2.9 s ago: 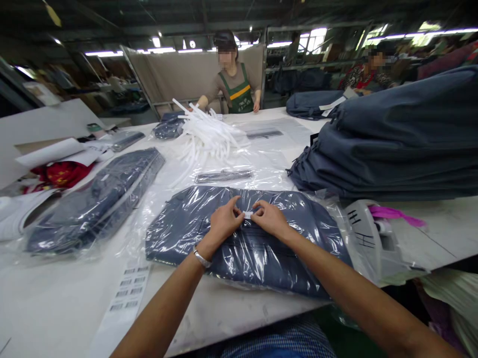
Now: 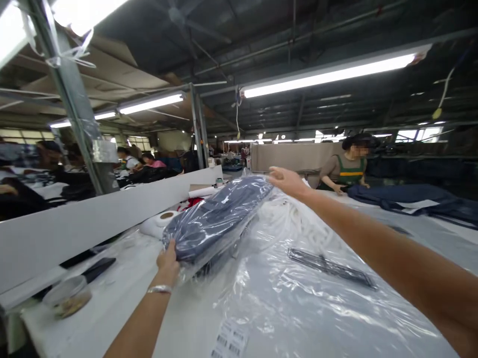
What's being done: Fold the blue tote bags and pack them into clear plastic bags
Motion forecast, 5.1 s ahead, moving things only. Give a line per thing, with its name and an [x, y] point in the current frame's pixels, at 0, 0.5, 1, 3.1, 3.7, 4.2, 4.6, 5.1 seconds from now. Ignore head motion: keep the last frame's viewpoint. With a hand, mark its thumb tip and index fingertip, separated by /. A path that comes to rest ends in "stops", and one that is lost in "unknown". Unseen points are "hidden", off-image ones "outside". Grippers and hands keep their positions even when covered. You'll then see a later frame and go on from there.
right hand: [270, 183]/[269, 173] outside unknown

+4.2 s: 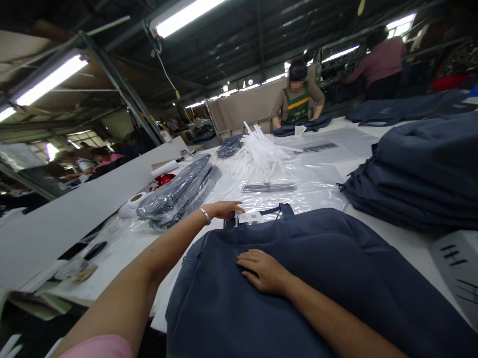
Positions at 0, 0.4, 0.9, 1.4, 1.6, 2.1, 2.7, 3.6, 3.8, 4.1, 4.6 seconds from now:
blue tote bag with hang tags: [306, 293] [306, 293] [306, 293] [306, 293] [306, 293] [306, 293] [306, 293] [306, 293] [306, 293] [299, 296] [292, 304]
left hand: [227, 219]/[243, 212] [228, 214]/[228, 212] [245, 238]/[243, 243] [243, 243]/[241, 241] [242, 244]/[240, 241] [229, 236]/[226, 240] [226, 230]/[226, 226] [241, 243]/[237, 242] [243, 248]/[238, 240] [246, 258]/[230, 236] [246, 259]/[241, 240]
right hand: [245, 275]/[234, 264] [246, 269]/[236, 263] [251, 247]/[246, 247] [255, 242]/[255, 247] [262, 240]/[255, 226] [271, 230]/[260, 228] [267, 230]/[262, 226] [254, 264]/[242, 265] [258, 261]/[251, 260] [276, 212]/[274, 208] [274, 206]/[263, 196]

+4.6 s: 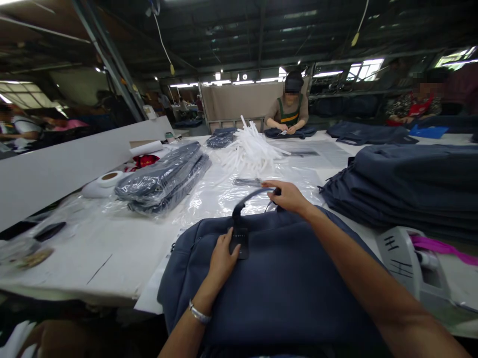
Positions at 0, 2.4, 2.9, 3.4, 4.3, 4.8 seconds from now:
blue tote bag with hang tags: [275, 283] [251, 221] [267, 266] [263, 266] [279, 245] [279, 245]
left hand: [238, 245]/[234, 227] [269, 216]/[285, 208] unknown
right hand: [271, 198]/[261, 188] [268, 259]/[243, 233] [252, 310]/[235, 290] [269, 202]/[271, 195] unknown

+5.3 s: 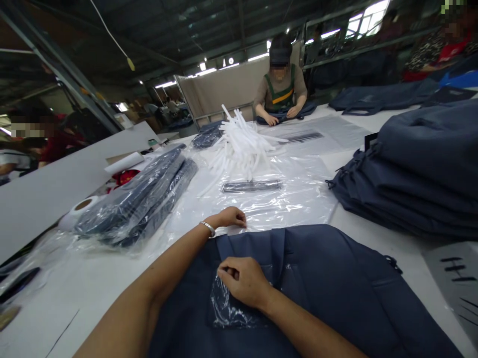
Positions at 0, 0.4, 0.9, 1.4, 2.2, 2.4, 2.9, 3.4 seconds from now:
left hand: [245, 228]/[243, 226] [244, 204]/[244, 209] [242, 200]/[242, 204] [245, 204]/[246, 200] [240, 201]/[243, 207] [244, 203]/[246, 209] [232, 175]/[234, 180] [235, 175]/[235, 175]
right hand: [220, 273]/[218, 276] [222, 265]/[218, 269] [258, 210]/[257, 199] [253, 203]/[250, 206] [247, 205]/[248, 211] [248, 202]/[248, 207] [251, 222]/[250, 225] [252, 196]/[261, 182]

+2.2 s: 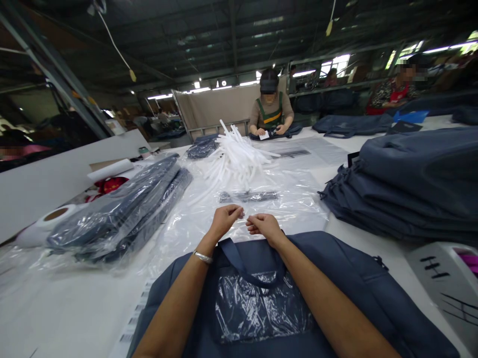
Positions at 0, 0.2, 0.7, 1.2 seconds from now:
left hand: [243, 209]/[244, 215] [246, 211]/[248, 217] [235, 184]/[236, 188] [239, 183]/[238, 183]
right hand: [248, 214]/[249, 220] [251, 210]/[249, 215] [251, 231]/[250, 234] [256, 203]/[264, 191]

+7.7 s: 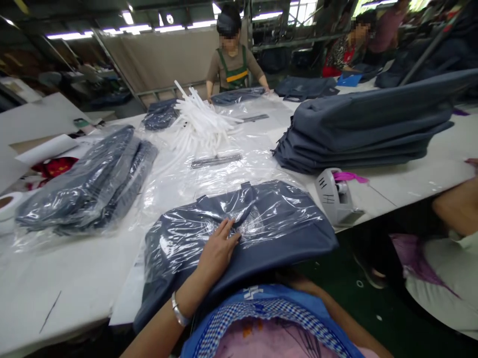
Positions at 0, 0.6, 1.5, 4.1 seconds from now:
blue tote bag with hang tags: [238, 244] [229, 235] [221, 226] [206, 196]
clear plastic bag: [232, 221] [223, 213] [215, 209] [195, 184]
left hand: [237, 242]/[242, 234] [238, 235]/[240, 224] [228, 254]/[233, 223] [204, 188]/[209, 173]
right hand: [277, 275]/[274, 266] [253, 248]/[243, 244] [236, 244]/[234, 237] unknown

